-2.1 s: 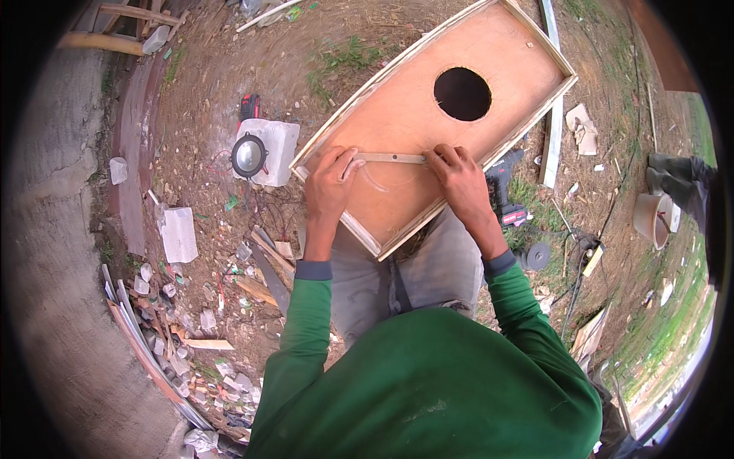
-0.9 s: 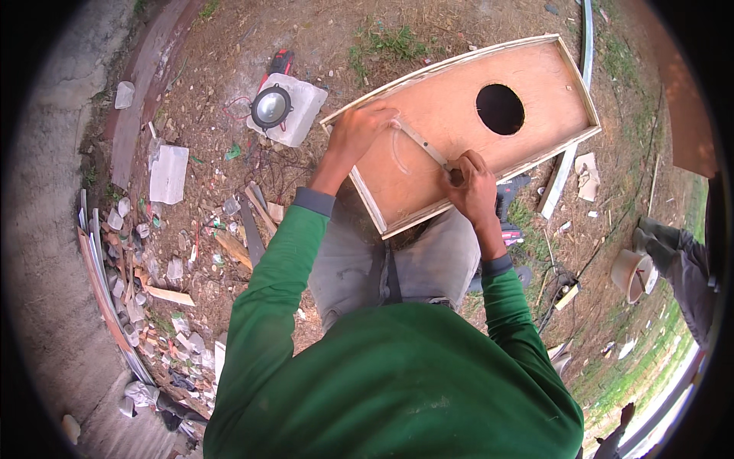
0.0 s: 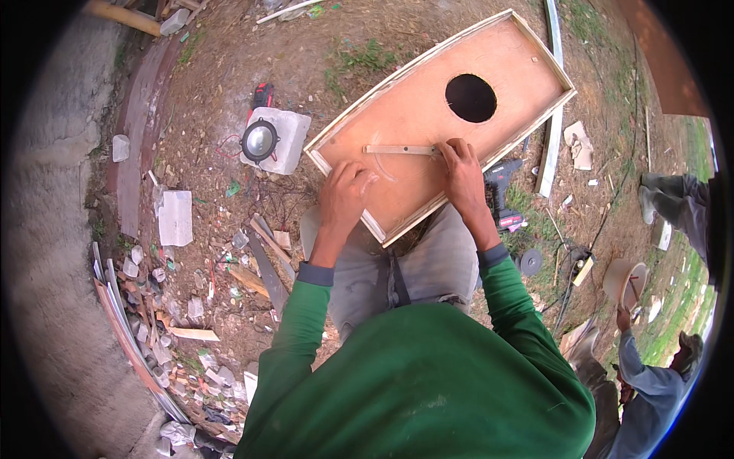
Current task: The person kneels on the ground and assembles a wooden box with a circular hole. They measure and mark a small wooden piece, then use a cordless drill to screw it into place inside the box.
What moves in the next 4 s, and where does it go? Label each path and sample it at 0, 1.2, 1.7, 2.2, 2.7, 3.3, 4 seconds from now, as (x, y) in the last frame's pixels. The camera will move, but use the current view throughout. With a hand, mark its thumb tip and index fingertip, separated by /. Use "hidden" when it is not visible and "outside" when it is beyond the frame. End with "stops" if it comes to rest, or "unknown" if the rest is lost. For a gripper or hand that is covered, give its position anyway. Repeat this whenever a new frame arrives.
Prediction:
thin wooden strip with a pivot screw: (403, 149) (405, 146) (407, 146) (404, 141) (400, 135) (388, 139) (405, 140)
left hand: (373, 179)/(370, 165) (392, 180)/(389, 180) (341, 143)/(326, 125) (346, 129)/(333, 117) (343, 122)/(330, 114) (335, 122)/(327, 117) (332, 124)/(324, 119)
right hand: (441, 160)/(440, 145) (422, 121)/(429, 118) (405, 142)/(428, 129) (412, 126)/(420, 118) (399, 134)/(399, 116) (381, 141)/(379, 129) (364, 149)/(422, 131)

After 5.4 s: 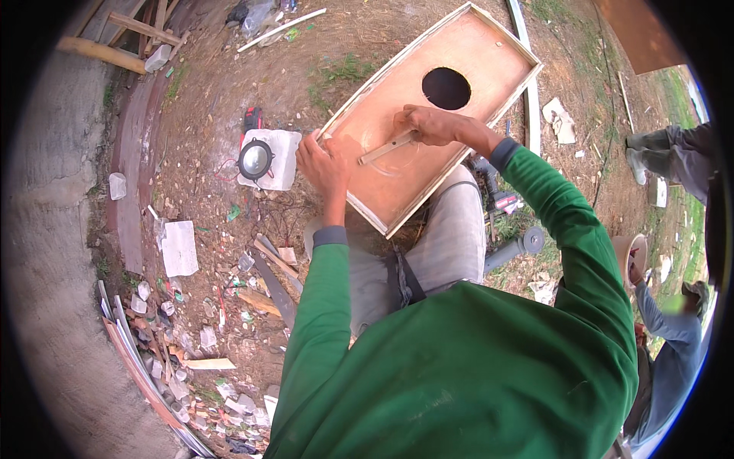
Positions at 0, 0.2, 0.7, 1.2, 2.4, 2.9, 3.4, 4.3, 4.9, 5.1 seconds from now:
left hand: (327, 140)/(317, 132) (325, 137)/(315, 131) (328, 136)/(317, 129) (331, 136)/(320, 129) (374, 146)/(375, 122) (415, 188)/(406, 172) (325, 140)/(298, 136) (327, 142)/(314, 140) (327, 143)/(310, 140) (358, 142)/(353, 121)
right hand: (415, 143)/(389, 138) (409, 127)/(386, 126) (386, 134)/(417, 119) (396, 147)/(370, 142) (417, 165)/(414, 149) (386, 127)/(381, 123) (377, 156)/(369, 151) (385, 121)/(388, 116) (376, 146)/(371, 132) (409, 151)/(408, 131)

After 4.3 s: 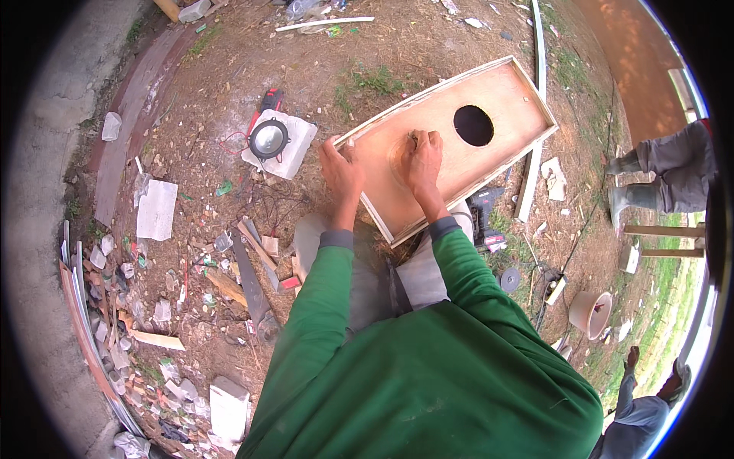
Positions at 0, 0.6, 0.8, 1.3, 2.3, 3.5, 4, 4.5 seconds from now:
left hand: (350, 142)/(337, 137) (349, 143)/(332, 136) (381, 150)/(383, 129) (385, 168)/(386, 157) (389, 164)/(395, 153) (349, 145)/(330, 121) (347, 146)/(332, 126) (346, 147)/(334, 128)
right hand: (409, 139)/(413, 134) (394, 160)/(394, 146) (424, 172)/(429, 154) (428, 166)/(426, 152) (427, 185)/(432, 178) (439, 177)/(438, 169) (423, 187)/(425, 172) (432, 180)/(419, 177)

